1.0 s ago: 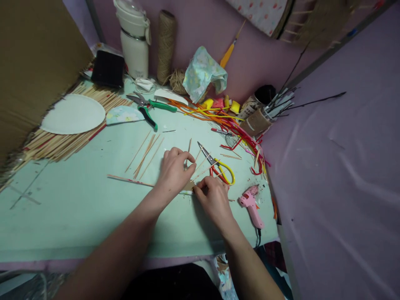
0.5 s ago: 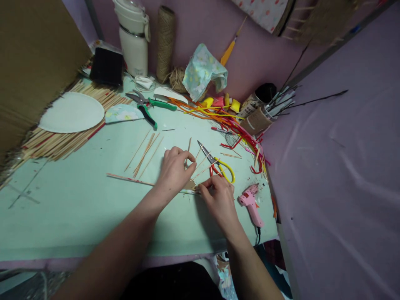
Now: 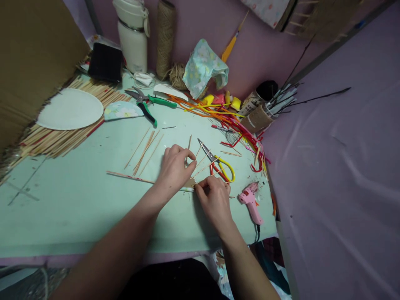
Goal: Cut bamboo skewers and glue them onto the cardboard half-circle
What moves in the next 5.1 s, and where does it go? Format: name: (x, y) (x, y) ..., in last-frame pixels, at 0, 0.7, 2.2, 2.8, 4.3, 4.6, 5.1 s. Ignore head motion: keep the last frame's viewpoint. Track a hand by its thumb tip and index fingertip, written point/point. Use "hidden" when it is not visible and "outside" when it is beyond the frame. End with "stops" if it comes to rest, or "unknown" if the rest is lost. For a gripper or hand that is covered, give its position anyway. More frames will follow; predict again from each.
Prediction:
left hand: (193, 160)/(194, 160) (194, 161)/(194, 160) (195, 161)/(195, 161) (195, 162)/(195, 161) (196, 160)/(196, 161) (206, 167)/(205, 167) (207, 173)/(209, 173)
right hand: (198, 185)/(200, 190) (199, 183)/(200, 190) (207, 181)/(207, 188) (195, 209)/(203, 187) (193, 213)/(195, 199) (192, 219)/(188, 214) (191, 218)/(186, 219)

